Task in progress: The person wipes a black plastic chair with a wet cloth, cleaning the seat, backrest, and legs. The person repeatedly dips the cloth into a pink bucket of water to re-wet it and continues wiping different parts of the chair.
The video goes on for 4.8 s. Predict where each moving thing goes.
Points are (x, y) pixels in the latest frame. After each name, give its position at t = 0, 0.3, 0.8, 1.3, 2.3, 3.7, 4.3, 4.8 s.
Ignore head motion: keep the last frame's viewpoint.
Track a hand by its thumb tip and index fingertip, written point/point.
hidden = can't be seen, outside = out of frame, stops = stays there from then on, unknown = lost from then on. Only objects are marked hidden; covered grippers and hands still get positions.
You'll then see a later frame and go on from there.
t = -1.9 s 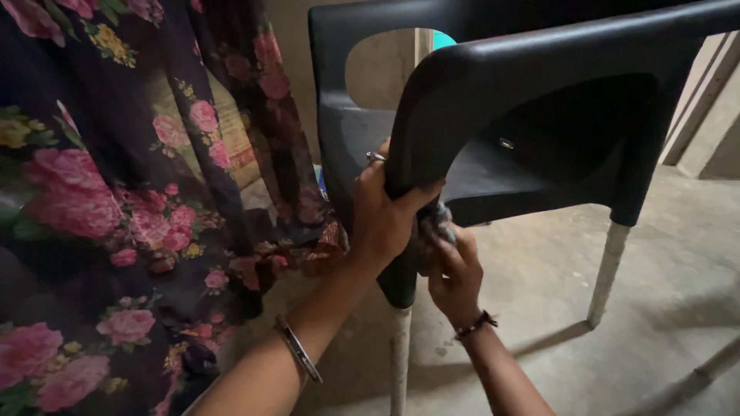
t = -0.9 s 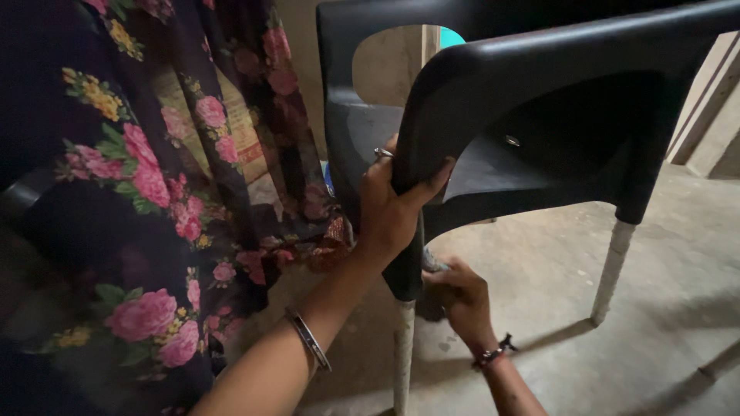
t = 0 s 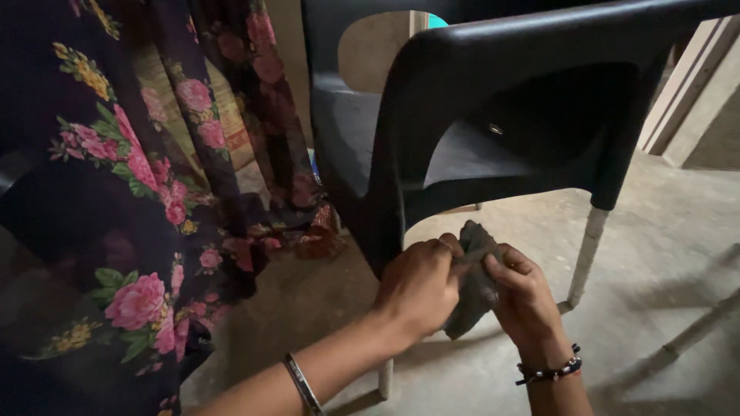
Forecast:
blue-grey cleaning cloth: (472, 281) (478, 290) (475, 310) (535, 324) (523, 302) (386, 309) (385, 297) (386, 348)
left hand: (453, 272)/(454, 265) (468, 240)/(462, 238) (484, 220)/(472, 199) (508, 274)/(473, 253) (451, 236)/(447, 220) (394, 186)/(389, 168) (389, 185)/(380, 164) (410, 217)/(369, 163)
right hand: (495, 258)/(486, 257) (506, 260)/(505, 249) (490, 291)/(479, 272) (545, 287)/(551, 237) (565, 252)/(547, 254) (366, 326)/(380, 307) (366, 304)/(372, 290) (373, 360)/(384, 338)

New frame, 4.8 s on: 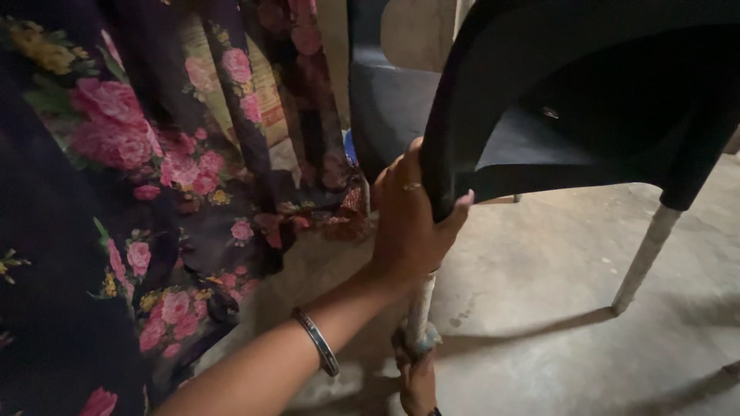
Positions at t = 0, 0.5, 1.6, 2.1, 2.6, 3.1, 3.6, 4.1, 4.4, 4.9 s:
blue-grey cleaning cloth: (416, 340) (429, 300) (427, 312) (473, 202) (524, 173) (496, 185) (479, 199) (516, 193) (509, 193) (471, 210)
left hand: (473, 200)/(433, 137) (440, 298)/(407, 272) (434, 267)/(443, 258) (389, 198)/(426, 203) (396, 196)/(430, 219) (393, 193)/(437, 221) (389, 195)/(431, 219) (393, 195)/(437, 219) (392, 196)/(438, 220) (393, 199)/(434, 209)
right hand: (402, 351)/(414, 329) (420, 328)/(432, 305) (447, 310)/(434, 303) (461, 224)/(465, 195) (525, 169)/(551, 156) (460, 210)/(475, 185) (497, 189)/(512, 178) (536, 170)/(548, 170) (531, 168)/(541, 167) (490, 187)/(500, 188)

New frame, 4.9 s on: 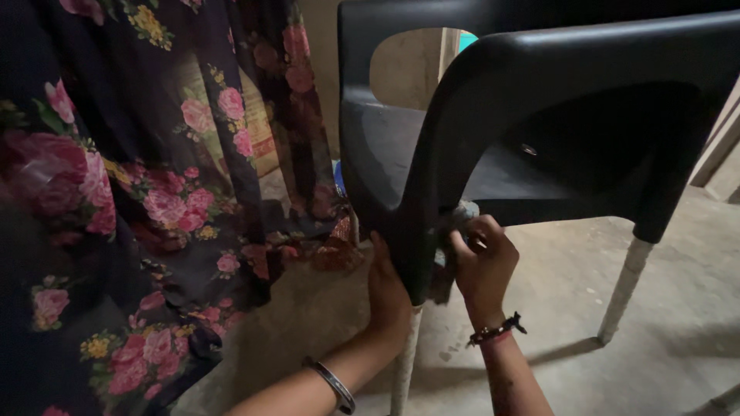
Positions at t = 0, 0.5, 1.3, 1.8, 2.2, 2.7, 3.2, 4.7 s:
blue-grey cleaning cloth: (452, 245) (528, 224) (527, 228) (489, 220) (572, 226) (394, 235) (395, 232) (438, 229)
left hand: (374, 236)/(415, 246) (369, 237)/(412, 259) (333, 168)/(309, 120) (360, 52)/(346, 56) (342, 55)/(351, 58) (363, 68)/(347, 43) (346, 80)/(339, 49) (352, 92)/(342, 51)
right hand: (470, 223)/(480, 224) (543, 205)/(560, 200) (528, 218)/(556, 204) (487, 226)/(496, 206) (564, 218)/(590, 211) (399, 240)/(404, 214) (402, 242)/(404, 212) (438, 233)/(447, 212)

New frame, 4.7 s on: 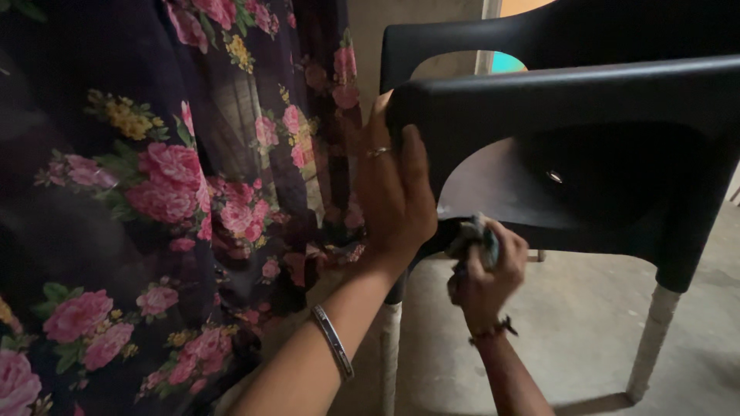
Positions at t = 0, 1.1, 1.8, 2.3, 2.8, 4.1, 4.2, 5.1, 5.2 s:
blue-grey cleaning cloth: (473, 248) (586, 333) outside outside outside outside outside outside outside
left hand: (409, 133)/(401, 98) (605, 307)/(600, 246) outside outside outside outside outside outside outside
right hand: (473, 252)/(482, 233) (579, 290)/(560, 266) outside outside outside outside outside outside outside

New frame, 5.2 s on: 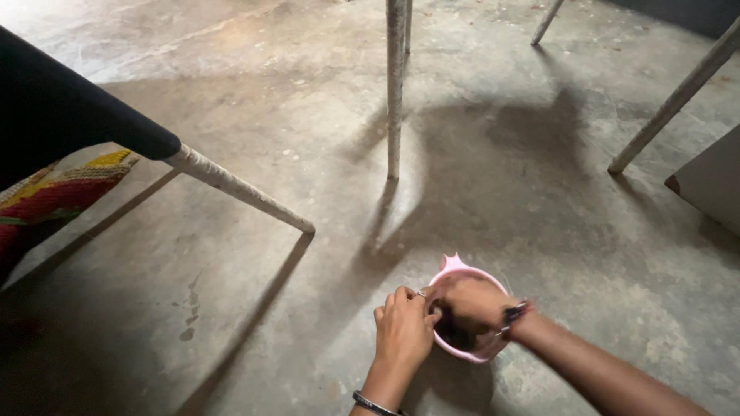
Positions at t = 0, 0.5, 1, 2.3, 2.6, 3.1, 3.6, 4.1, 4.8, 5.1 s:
blue-grey cleaning cloth: (456, 325) (441, 312) (469, 305) (467, 297) (469, 295) (471, 294) (446, 278) (333, 208) outside outside
left hand: (436, 317)/(430, 293) (420, 312)/(426, 284) (447, 313)/(451, 287) (465, 292)/(458, 297) (467, 284)/(461, 295) (466, 286)/(464, 296) (420, 250)/(415, 279) (308, 273)/(270, 220) outside outside
right hand: (457, 314)/(447, 311) (436, 333)/(426, 327) (475, 290)/(479, 296) (449, 310)/(442, 284) (450, 307)/(449, 287) (449, 298)/(450, 287) (461, 303)/(433, 253) (334, 187)/(354, 191) outside outside

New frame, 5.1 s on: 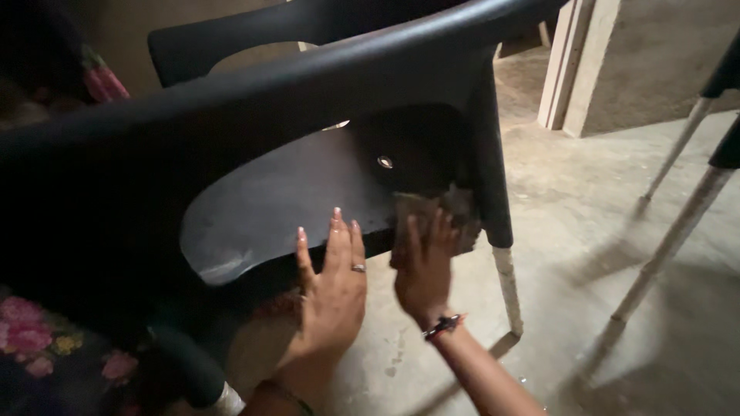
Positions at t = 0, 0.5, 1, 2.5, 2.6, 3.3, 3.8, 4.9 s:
blue-grey cleaning cloth: (435, 223) (447, 223) (440, 201) (444, 105) (399, 120) (477, 113) (476, 106) (488, 154)
left hand: (349, 281)/(350, 226) (347, 262)/(350, 225) (343, 266)/(349, 233) (320, 123)/(388, 108) (319, 125)/(374, 109) (277, 116)/(369, 81) (300, 110)/(390, 90) (445, 128)/(449, 120)
right hand: (400, 253)/(409, 218) (411, 249)/(436, 216) (420, 234)/(432, 198) (435, 95)/(487, 42) (387, 130)/(421, 63) (487, 65)/(490, 57) (490, 105)/(492, 100) (478, 155)/(498, 134)

